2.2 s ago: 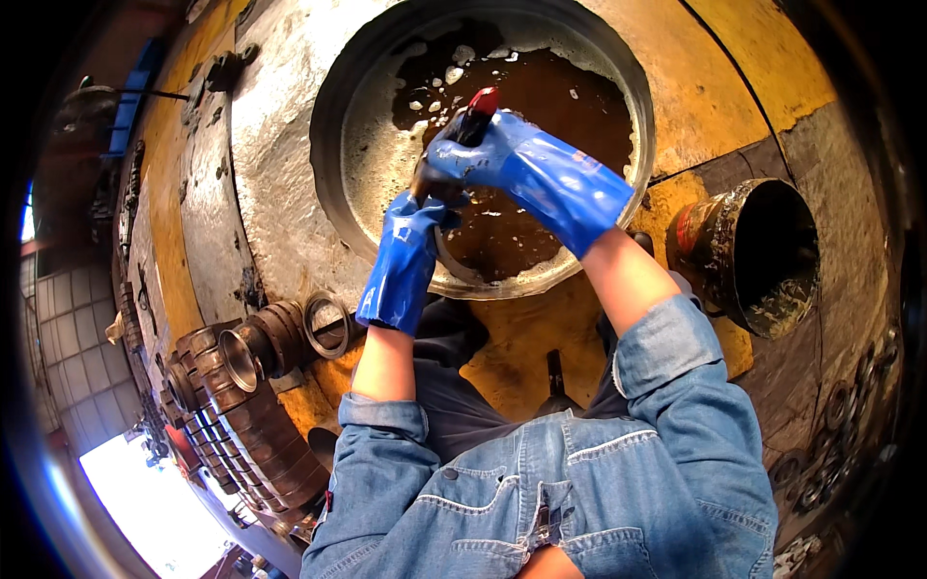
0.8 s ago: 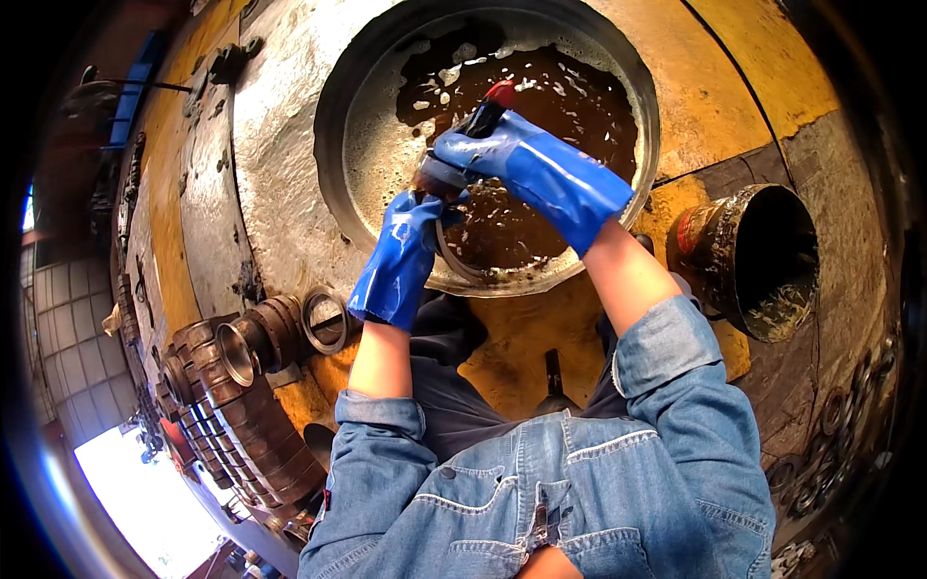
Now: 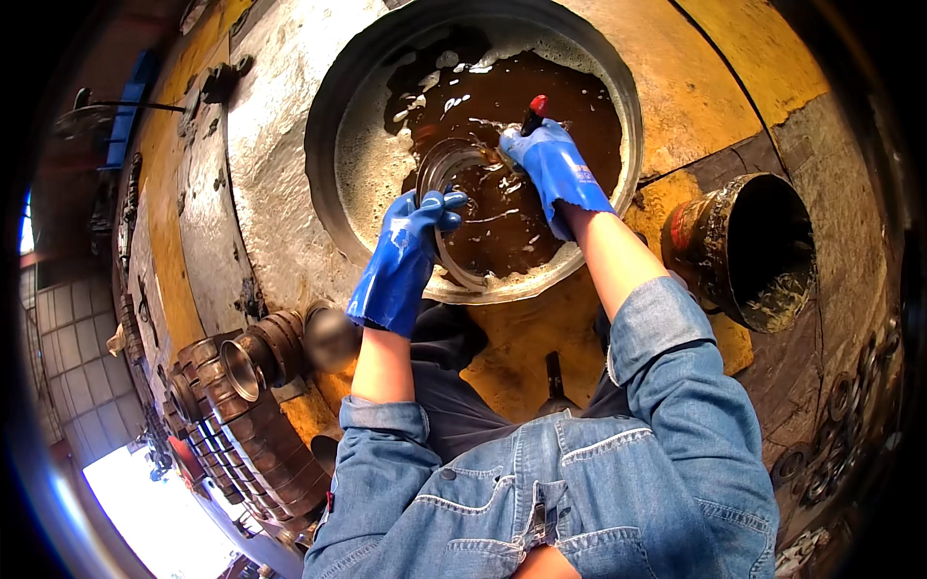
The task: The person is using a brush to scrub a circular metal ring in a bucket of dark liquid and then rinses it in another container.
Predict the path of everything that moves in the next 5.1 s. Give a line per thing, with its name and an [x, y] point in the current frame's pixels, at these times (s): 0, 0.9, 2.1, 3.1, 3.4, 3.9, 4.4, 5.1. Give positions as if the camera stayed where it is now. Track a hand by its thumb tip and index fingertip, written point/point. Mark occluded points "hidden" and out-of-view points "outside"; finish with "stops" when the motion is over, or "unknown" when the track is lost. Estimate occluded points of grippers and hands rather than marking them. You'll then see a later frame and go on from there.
brush with red-tipped black handle: [524, 133] [472, 133] [563, 104] [480, 121] [481, 130] [445, 148] [490, 174] [467, 205]
bunch of thin metal rings: [461, 210] [452, 225] [480, 200] [445, 219] [443, 218] [429, 223] [454, 176] [427, 163]
left hand: [438, 195]/[447, 188] [439, 203]/[450, 197] [495, 176]/[513, 175] [430, 202]/[443, 199] [428, 203]/[439, 200] [421, 209]/[427, 206] [437, 168]/[466, 164] [386, 167]/[431, 166]
right hand: [505, 137]/[517, 146] [458, 142]/[447, 157] [551, 104]/[554, 117] [472, 132]/[473, 156] [472, 137]/[476, 155] [441, 156]/[452, 175] [482, 167]/[474, 145] [444, 220]/[452, 228]

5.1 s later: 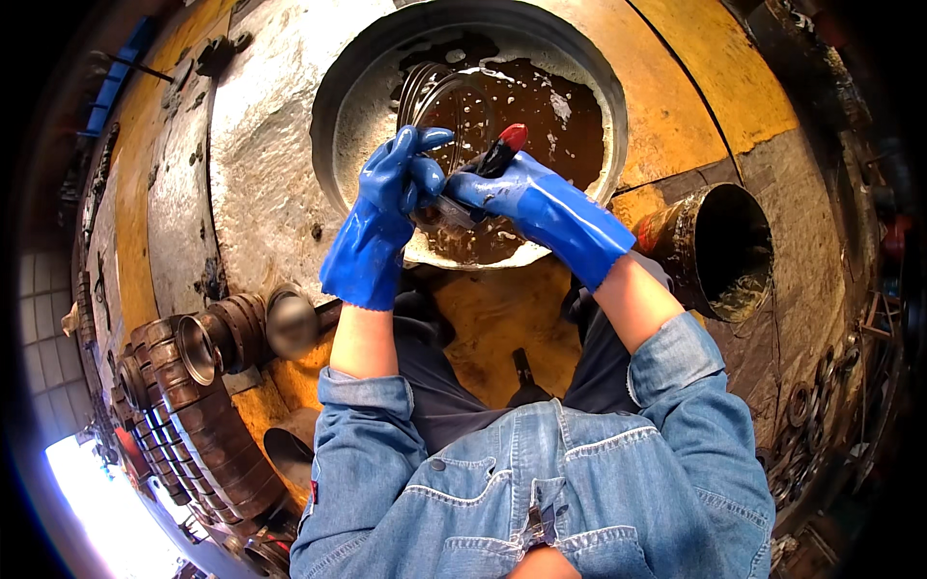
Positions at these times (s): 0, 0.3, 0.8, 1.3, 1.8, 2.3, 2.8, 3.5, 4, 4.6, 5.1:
brush with red-tipped black handle: [475, 177] [492, 159] [494, 151] [541, 169] [528, 187] [509, 181] [518, 186] [565, 187] [592, 194] [605, 197] [609, 195]
bunch of thin metal rings: [445, 133] [447, 142] [476, 152] [435, 139] [489, 186] [474, 190] [463, 180] [261, 309] [265, 314] [292, 320] [295, 319]
left hand: [408, 129]/[445, 139] [411, 133]/[453, 145] [451, 140]/[479, 161] [407, 139]/[438, 150] [480, 181]/[502, 198] [470, 168]/[490, 185] [442, 118]/[485, 126] [222, 287]/[244, 265] [255, 317]/[262, 316] [312, 327]/[316, 330] [317, 329]/[315, 327]
right hand: [454, 185]/[456, 199] [478, 167]/[496, 171] [480, 170]/[494, 173] [515, 170]/[509, 178] [522, 187]/[528, 182] [511, 188]/[518, 181] [516, 192]/[523, 186] [543, 191]/[551, 184] [571, 201]/[576, 193] [580, 203]/[580, 195] [583, 202]/[583, 195]

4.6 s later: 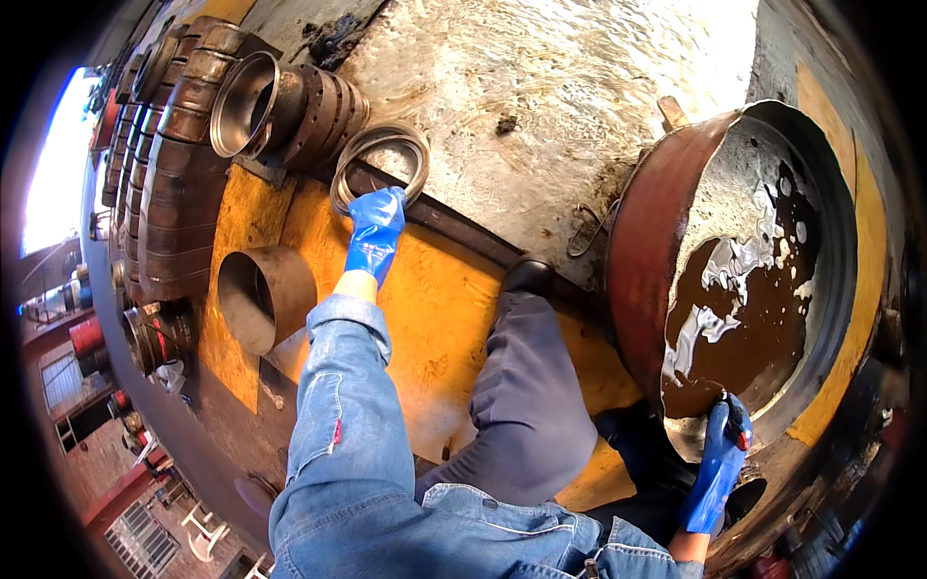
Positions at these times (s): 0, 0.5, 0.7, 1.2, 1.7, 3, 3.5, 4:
left hand: [394, 198]/[393, 203] [396, 202]/[394, 195] [399, 204]/[397, 204] [384, 210]/[375, 209] [516, 52]/[534, 69] [673, 395]/[669, 371] [670, 399]/[665, 380] [669, 379]/[661, 359]
right hand: [722, 406]/[724, 396] [723, 407]/[725, 397] [726, 410]/[727, 401] [713, 399]/[718, 387] [706, 377]/[709, 371] [688, 483]/[685, 486] [691, 450]/[680, 453] [709, 497]/[707, 487]

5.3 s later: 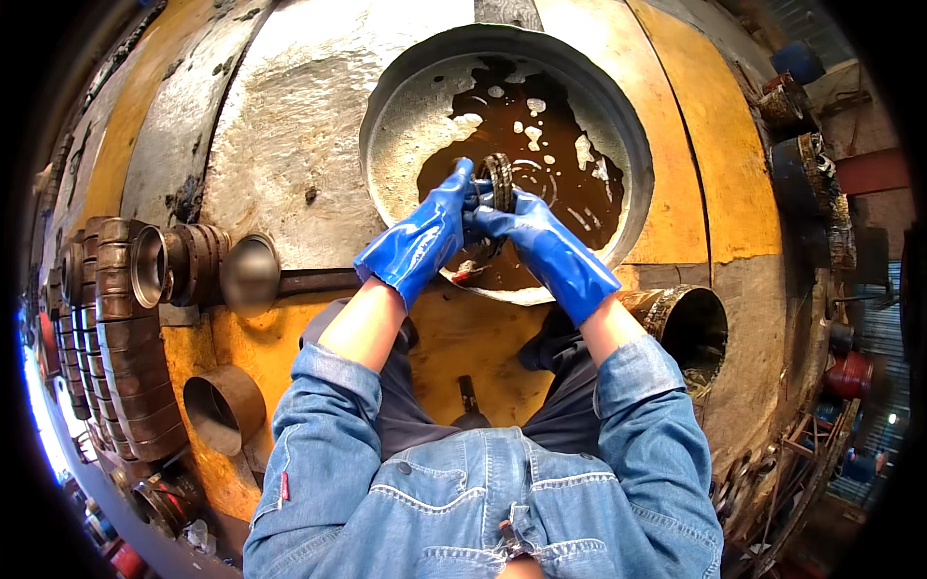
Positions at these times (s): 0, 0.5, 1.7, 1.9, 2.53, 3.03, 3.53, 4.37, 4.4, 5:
bunch of dark greasy metal rings: [494, 200] [474, 209] [480, 209] [469, 223] [459, 205] [475, 209] [479, 211] [475, 212] [477, 210] [480, 227]
left hand: [465, 160]/[497, 188] [444, 150]/[450, 173] [410, 135]/[442, 143] [410, 136]/[441, 144] [406, 136]/[439, 142] [408, 134]/[439, 139] [408, 135]/[439, 139] [412, 135]/[441, 139] [413, 135]/[443, 140] [429, 143]/[448, 152]
right hand: [475, 211]/[469, 194] [481, 194]/[463, 195] [489, 228]/[490, 234] [493, 223]/[473, 217] [471, 225]/[469, 222] [477, 230]/[478, 230] [487, 234]/[487, 233] [479, 213]/[470, 206] [482, 218]/[475, 214] [495, 243]/[497, 243]

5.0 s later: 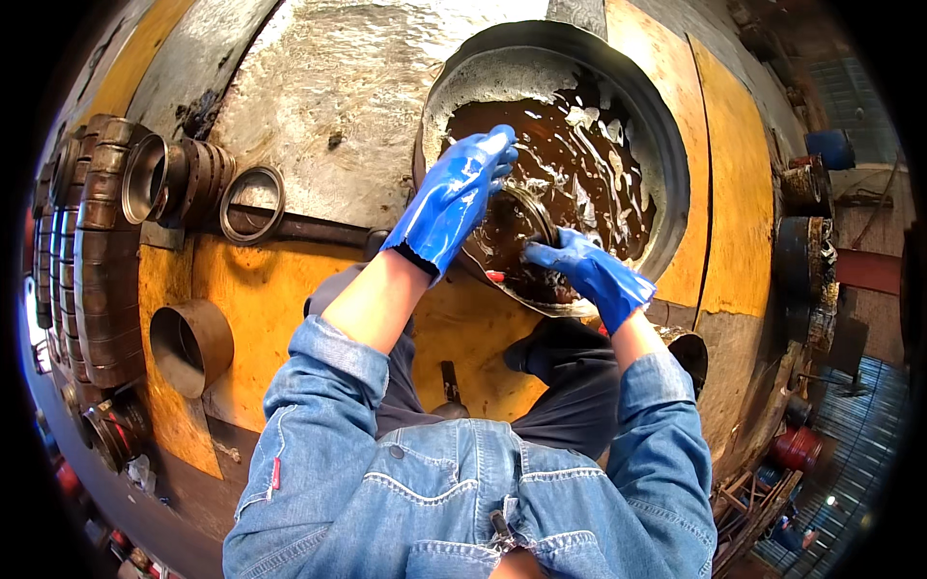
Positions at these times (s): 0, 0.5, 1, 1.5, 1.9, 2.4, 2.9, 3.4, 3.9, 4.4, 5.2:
brush with red-tipped black handle: [500, 276] [500, 276] [493, 276] [583, 234] [634, 236] [598, 214] [598, 207] [602, 201] [598, 210] [624, 223] [558, 191]
bunch of dark greasy metal rings: [519, 224] [539, 205] [497, 156] [523, 211] [517, 218] [509, 232] [513, 225] [510, 220] [536, 231] [538, 234] [494, 234]
left hand: [507, 129]/[512, 142] [541, 163]/[548, 181] [525, 142]/[526, 156] [548, 183]/[550, 195] [524, 212]/[527, 204] [523, 237]/[533, 215] [522, 185]/[526, 193] [510, 155]/[518, 197] [547, 224]/[544, 233] [551, 229]/[549, 235] [509, 220]/[520, 199]
right hand: [532, 246]/[528, 245] [522, 225]/[511, 211] [523, 298]/[518, 274] [572, 237]/[575, 233] [633, 211]/[623, 211] [590, 203]/[566, 209] [582, 201]/[573, 207] [577, 194]/[564, 201] [578, 203]/[575, 209] [605, 212]/[605, 220] [553, 181]/[541, 189]

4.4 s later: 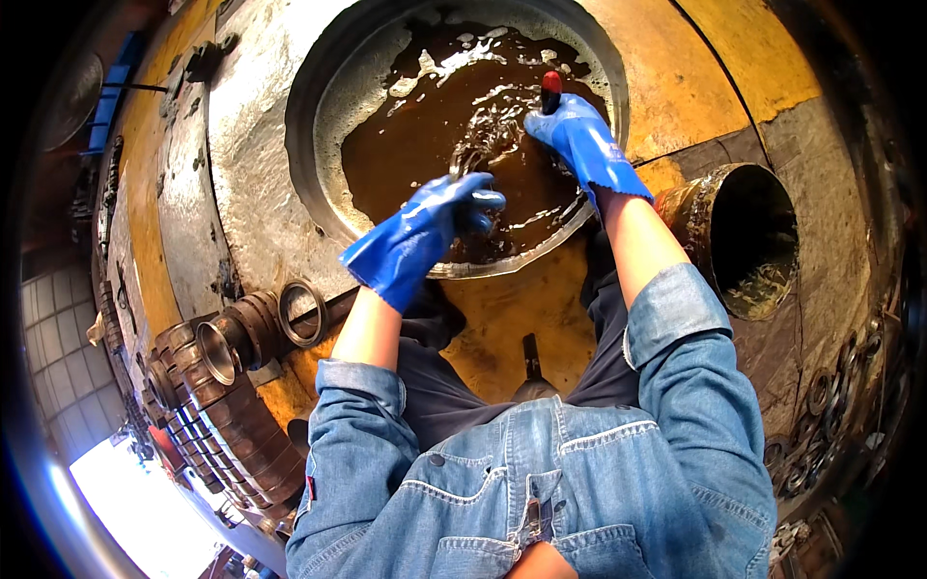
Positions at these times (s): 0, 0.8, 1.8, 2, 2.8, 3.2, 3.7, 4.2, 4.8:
brush with red-tipped black handle: [549, 110] [436, 154] [542, 97] [533, 109] [446, 141] [435, 152] [505, 109] [446, 132] [463, 131]
bunch of dark greasy metal rings: [469, 195] [441, 224] [474, 158] [458, 194] [431, 218] [433, 222] [455, 199] [415, 212] [435, 209]
left hand: [472, 184]/[486, 185] [439, 203]/[441, 175] [477, 175]/[482, 165] [456, 185]/[468, 184] [439, 201]/[443, 174] [438, 198]/[441, 180] [458, 184]/[471, 179] [433, 193]/[438, 183] [453, 200]/[457, 175]
right hand: [526, 116]/[542, 120] [431, 146]/[439, 157] [522, 99]/[533, 107] [512, 111]/[519, 123] [434, 153]/[447, 156] [434, 146]/[446, 158] [504, 139]/[519, 130] [433, 169]/[448, 169] [443, 138]/[459, 145]

